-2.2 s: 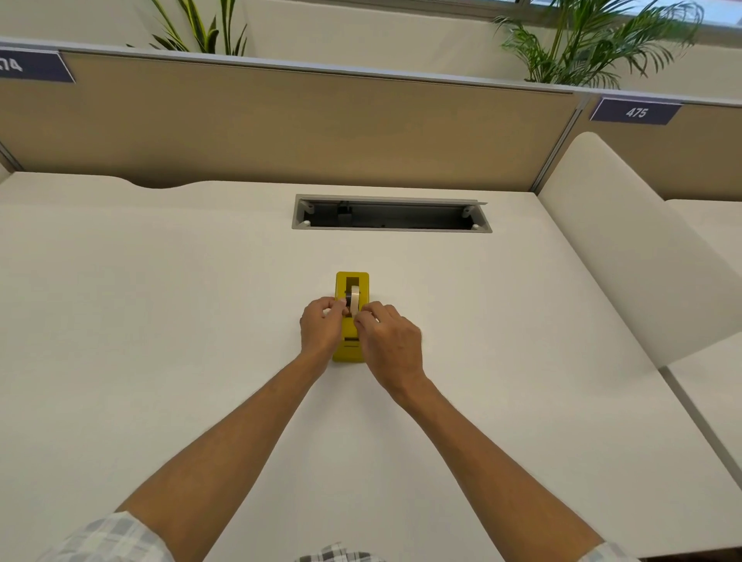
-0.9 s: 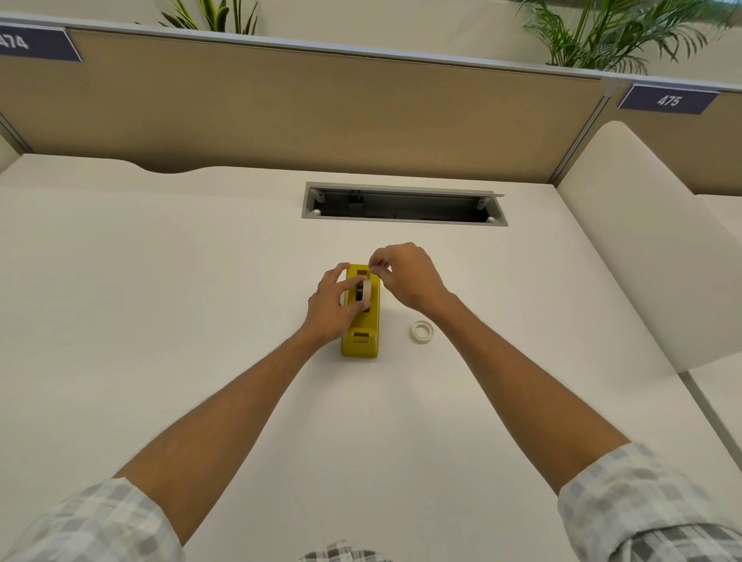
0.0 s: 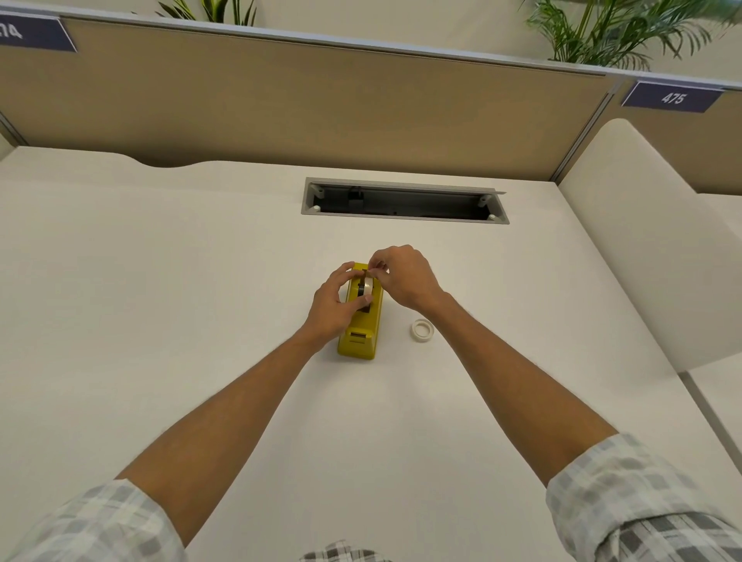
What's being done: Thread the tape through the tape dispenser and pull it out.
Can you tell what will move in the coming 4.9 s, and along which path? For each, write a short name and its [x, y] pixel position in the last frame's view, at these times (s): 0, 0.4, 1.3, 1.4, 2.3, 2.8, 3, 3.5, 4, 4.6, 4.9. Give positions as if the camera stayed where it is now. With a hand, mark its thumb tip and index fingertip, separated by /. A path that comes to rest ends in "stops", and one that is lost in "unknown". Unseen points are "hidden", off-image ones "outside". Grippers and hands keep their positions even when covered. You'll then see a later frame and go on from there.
tape roll on black spool: [366, 289] [366, 288] [366, 290] [366, 291] [366, 289] [368, 291] [368, 289] [368, 286] [376, 282] [384, 285] [378, 293]
left hand: [371, 291]/[363, 268] [372, 292]/[364, 272] [372, 297]/[364, 273] [372, 298]/[364, 273] [362, 301]/[365, 270] [354, 308]/[361, 272] [356, 308]/[352, 270] [358, 301]/[359, 272] [373, 299]/[373, 272] [377, 294]/[383, 273] [376, 301]/[384, 279]
right hand: [373, 265]/[371, 265] [372, 268]/[370, 268] [370, 272]/[372, 271] [370, 272]/[373, 272] [360, 293]/[362, 279] [361, 298]/[362, 277] [363, 294]/[366, 275] [363, 295]/[364, 279] [371, 295]/[376, 273] [373, 286]/[396, 272] [378, 298]/[386, 277]

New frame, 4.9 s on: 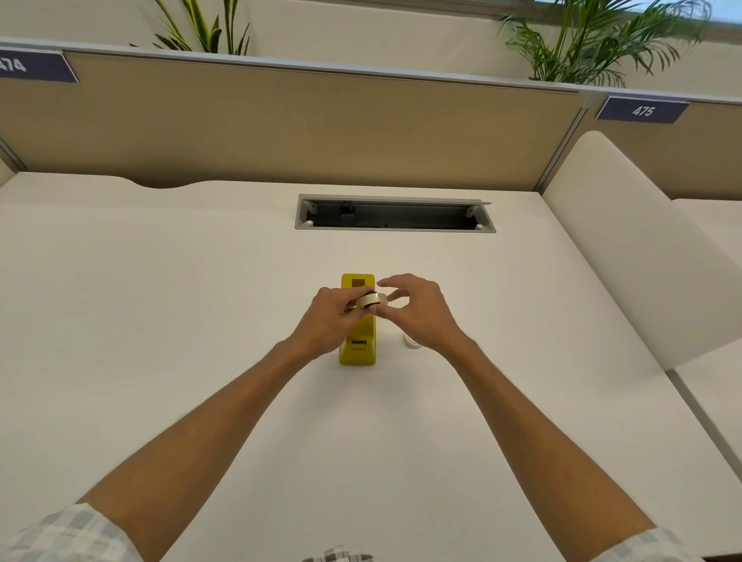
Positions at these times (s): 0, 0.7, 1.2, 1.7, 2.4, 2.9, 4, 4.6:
tape roll on black spool: [370, 300] [366, 292] [369, 292] [364, 293] [359, 291] [358, 290] [357, 295] [359, 297]
left hand: [368, 308]/[375, 287] [365, 304]/[359, 270] [381, 310]/[373, 279] [366, 308]/[362, 277] [356, 302]/[358, 276] [353, 302]/[357, 275] [359, 311]/[358, 281] [360, 299]/[362, 283]
right hand: [370, 305]/[377, 285] [373, 296]/[377, 292] [368, 295]/[374, 299] [360, 296]/[368, 303] [353, 292]/[364, 304] [356, 294]/[364, 306] [357, 300]/[363, 305] [362, 295]/[365, 293]

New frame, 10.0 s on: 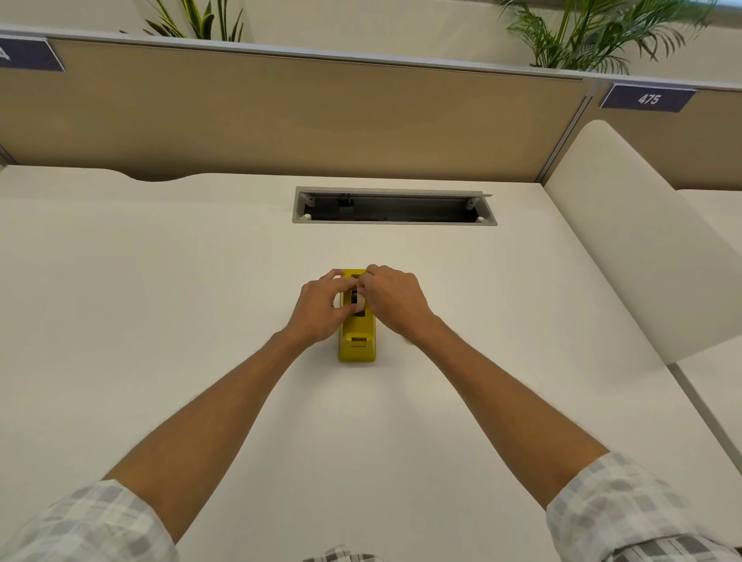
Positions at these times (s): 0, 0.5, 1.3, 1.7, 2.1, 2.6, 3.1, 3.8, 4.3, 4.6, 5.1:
left hand: [363, 305]/[364, 283] [363, 311]/[363, 281] [352, 308]/[347, 279] [352, 308]/[347, 279] [352, 308]/[346, 278] [352, 308]/[346, 279] [350, 309]/[343, 282] [356, 337]/[355, 333] [356, 346]/[353, 332] [356, 347]/[353, 333] [353, 350]/[347, 335]
right hand: [361, 286]/[364, 284] [368, 290]/[368, 283] [364, 308]/[363, 306] [368, 321]/[364, 317] [377, 341]/[370, 331] [379, 361]/[372, 355] [373, 362]/[367, 353] [371, 352]/[365, 346] [367, 352]/[374, 343] [364, 348]/[373, 330] [360, 349]/[365, 335]

